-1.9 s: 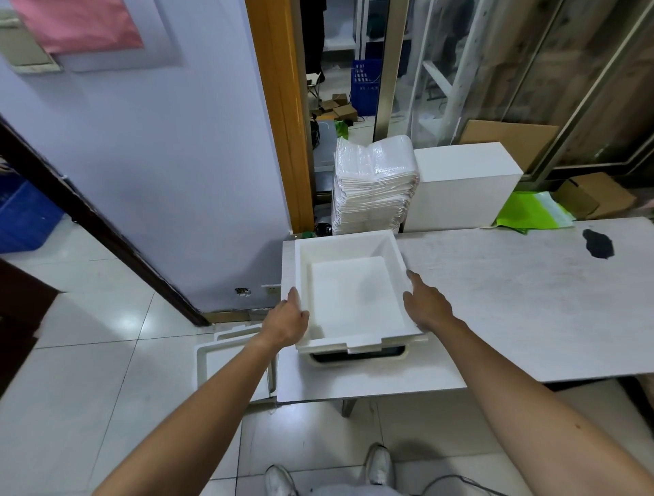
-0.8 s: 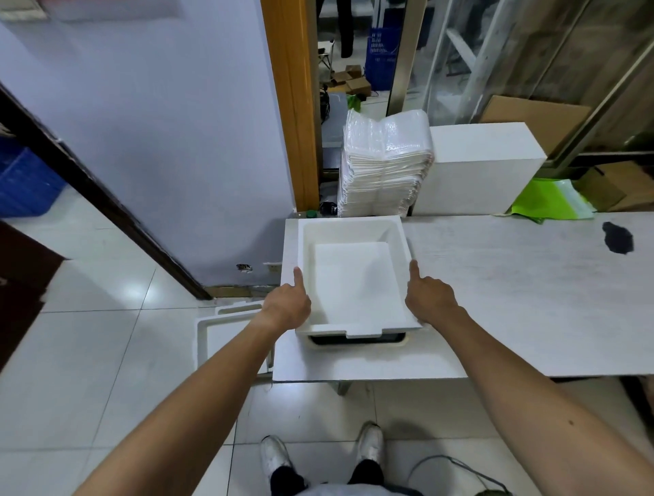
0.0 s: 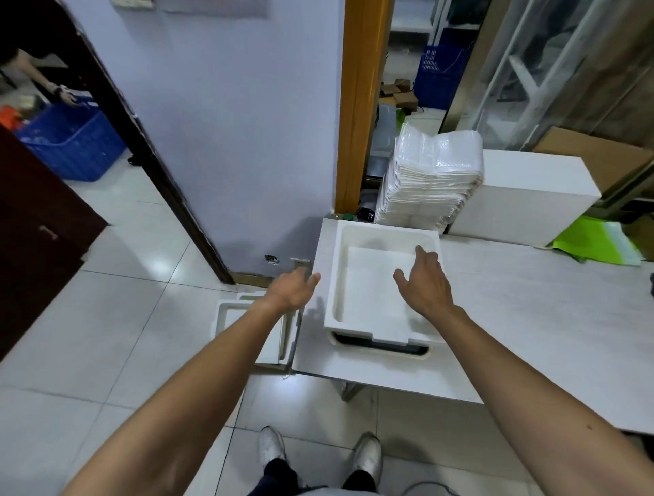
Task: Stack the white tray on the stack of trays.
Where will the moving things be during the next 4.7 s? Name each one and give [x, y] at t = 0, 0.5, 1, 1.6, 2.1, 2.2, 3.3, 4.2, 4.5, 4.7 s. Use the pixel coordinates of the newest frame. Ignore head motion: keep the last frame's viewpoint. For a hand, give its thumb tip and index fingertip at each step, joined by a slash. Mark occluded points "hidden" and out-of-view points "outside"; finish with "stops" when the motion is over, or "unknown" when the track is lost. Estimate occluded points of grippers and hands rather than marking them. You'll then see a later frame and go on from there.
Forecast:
white plastic tray: [250, 332] [250, 332] [250, 332] [250, 332] [247, 328] [248, 328] [236, 296] [252, 213] [315, 202] [351, 206]
left hand: [316, 273]/[307, 278] [247, 254]/[244, 263] [207, 287]/[208, 292] [218, 327]/[217, 330] [217, 342]/[210, 341] [219, 343]/[213, 343] [190, 310]/[188, 309] [182, 219]/[178, 221] [246, 203]/[237, 204] [282, 204]/[269, 196]
right hand: [399, 272]/[419, 251] [296, 251]/[305, 233] [250, 293]/[260, 284] [270, 324]/[278, 319] [274, 332]/[281, 330] [274, 333]/[281, 331] [270, 307]/[277, 307] [318, 224]/[325, 226] [380, 225]/[391, 226] [423, 228]/[435, 225]

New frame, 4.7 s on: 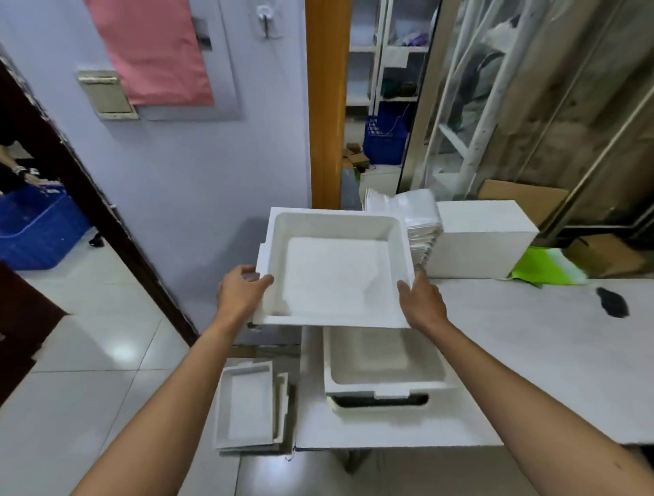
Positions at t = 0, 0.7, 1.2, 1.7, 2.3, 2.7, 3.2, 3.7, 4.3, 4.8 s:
white plastic tray: [335, 269] [390, 277] [395, 296] [383, 302] [378, 282] [387, 302] [384, 321] [383, 327] stops
left hand: [271, 276]/[257, 269] [328, 279]/[313, 254] [313, 282]/[316, 277] [328, 274]/[324, 276] [315, 280]/[311, 285] [334, 304]/[328, 300] [330, 320]/[323, 317] [333, 343]/[324, 323] [334, 346]/[327, 328] [331, 349]/[322, 325]
right hand: [403, 281]/[412, 276] [461, 281]/[468, 278] [461, 259]/[461, 254] [438, 245]/[435, 240] [434, 272]/[450, 265] [455, 298]/[454, 290] [443, 317]/[445, 313] [437, 320]/[438, 315] [440, 323]/[438, 314] [438, 327]/[439, 316]

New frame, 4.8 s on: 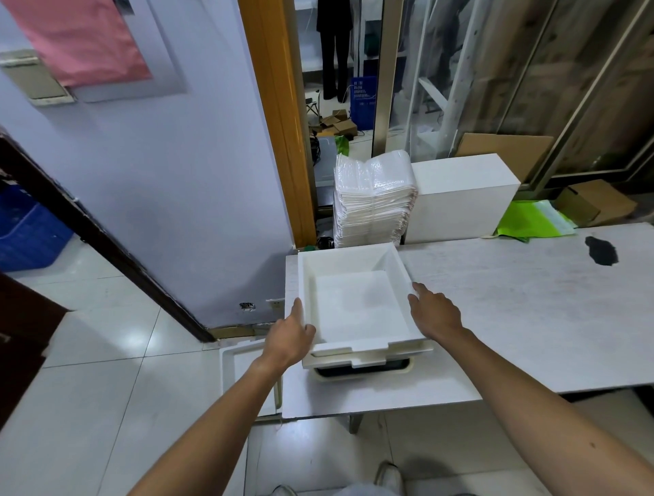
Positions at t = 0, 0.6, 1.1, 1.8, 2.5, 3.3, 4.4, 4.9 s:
white plastic tray: [358, 299] [357, 306] [357, 306] [362, 315] stops
left hand: [305, 324]/[297, 301] [305, 330]/[291, 301] [304, 329]/[289, 299] [306, 331]/[292, 303] [179, 342]/[183, 336] [209, 390]/[212, 384] [224, 414]/[223, 405] [207, 399]/[210, 400]
right hand: [414, 292]/[416, 282] [413, 305]/[416, 286] [418, 317]/[419, 281] [403, 298]/[409, 277] [259, 307]/[258, 299] [261, 371]/[260, 365] [264, 384]/[272, 388] [262, 380]/[267, 382]

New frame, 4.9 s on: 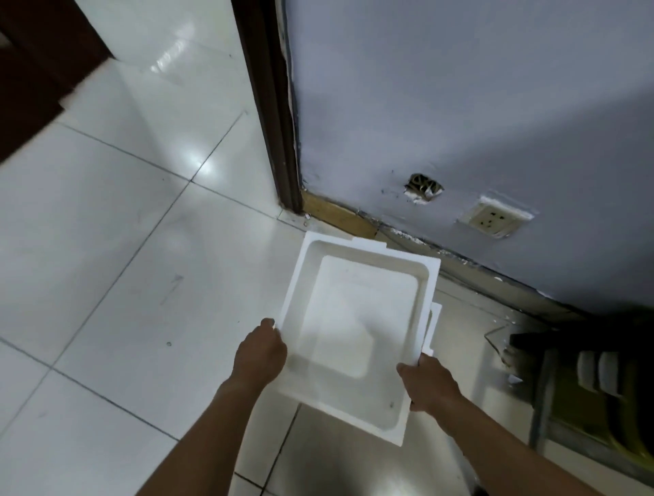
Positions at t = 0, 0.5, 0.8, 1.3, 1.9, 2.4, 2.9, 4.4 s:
white plastic tray: [355, 329] [388, 280] [524, 210] hidden hidden hidden hidden hidden
left hand: [271, 330]/[274, 332] [253, 286]/[228, 300] [195, 224]/[147, 295] unknown
right hand: [400, 365]/[402, 369] [531, 333]/[535, 338] unknown

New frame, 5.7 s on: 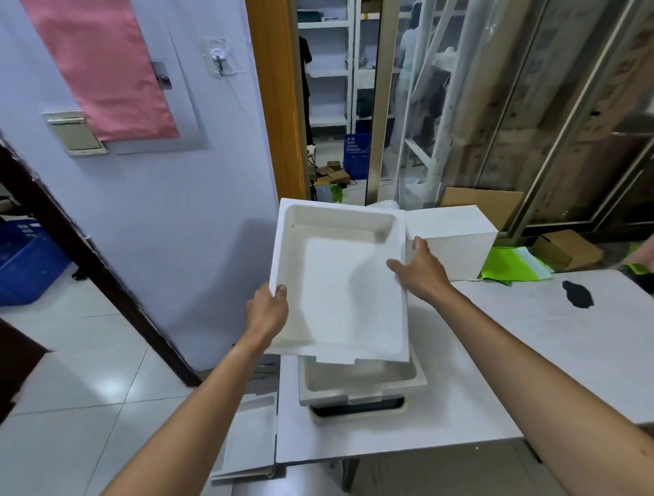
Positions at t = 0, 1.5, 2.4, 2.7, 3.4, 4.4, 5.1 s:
white plastic tray: [340, 281] [355, 329] [356, 334] [356, 337] [354, 343] [369, 338] [369, 338]
left hand: [278, 284]/[281, 282] [306, 342]/[298, 324] [299, 353]/[290, 331] [301, 357]/[289, 331] [303, 359]/[289, 331] [306, 350]/[289, 321] [180, 363]/[179, 364]
right hand: [390, 259]/[414, 241] [407, 318]/[406, 307] [406, 329]/[402, 312] [407, 336]/[402, 315] [412, 345]/[411, 314] [394, 334]/[403, 312] [252, 334]/[260, 316]

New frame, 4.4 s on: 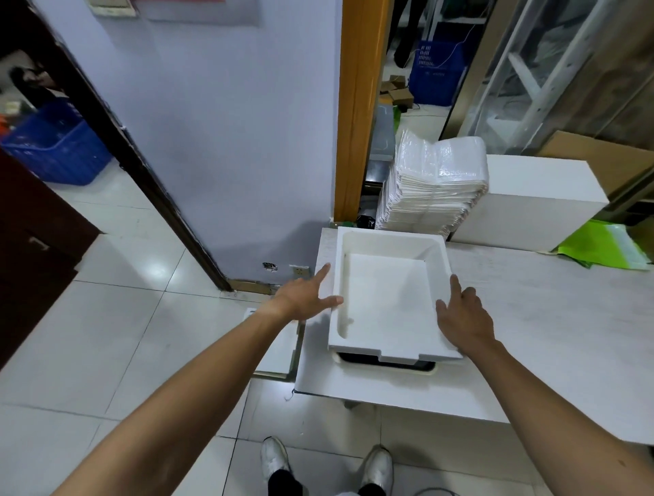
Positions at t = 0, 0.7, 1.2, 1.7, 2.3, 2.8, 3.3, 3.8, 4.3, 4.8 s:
white plastic tray: [276, 350] [276, 350] [276, 350] [276, 350] [271, 342] [268, 337] [257, 327] [242, 294] [226, 246] [309, 220]
left hand: [342, 298]/[328, 262] [212, 281]/[211, 280] [205, 314]/[206, 317] [231, 340]/[231, 339] [241, 367]/[241, 357] [233, 360]/[231, 351] [214, 352]/[210, 355] [190, 327]/[186, 327] [151, 293]/[156, 283] [223, 250]/[227, 244]
right hand: [442, 300]/[458, 278] [287, 268]/[297, 249] [253, 302]/[261, 295] [281, 336]/[289, 329] [284, 355]/[295, 358] [287, 347]/[292, 352] [286, 333]/[291, 337] [284, 299]/[294, 297] [283, 249]/[295, 245] [382, 243]/[392, 240]

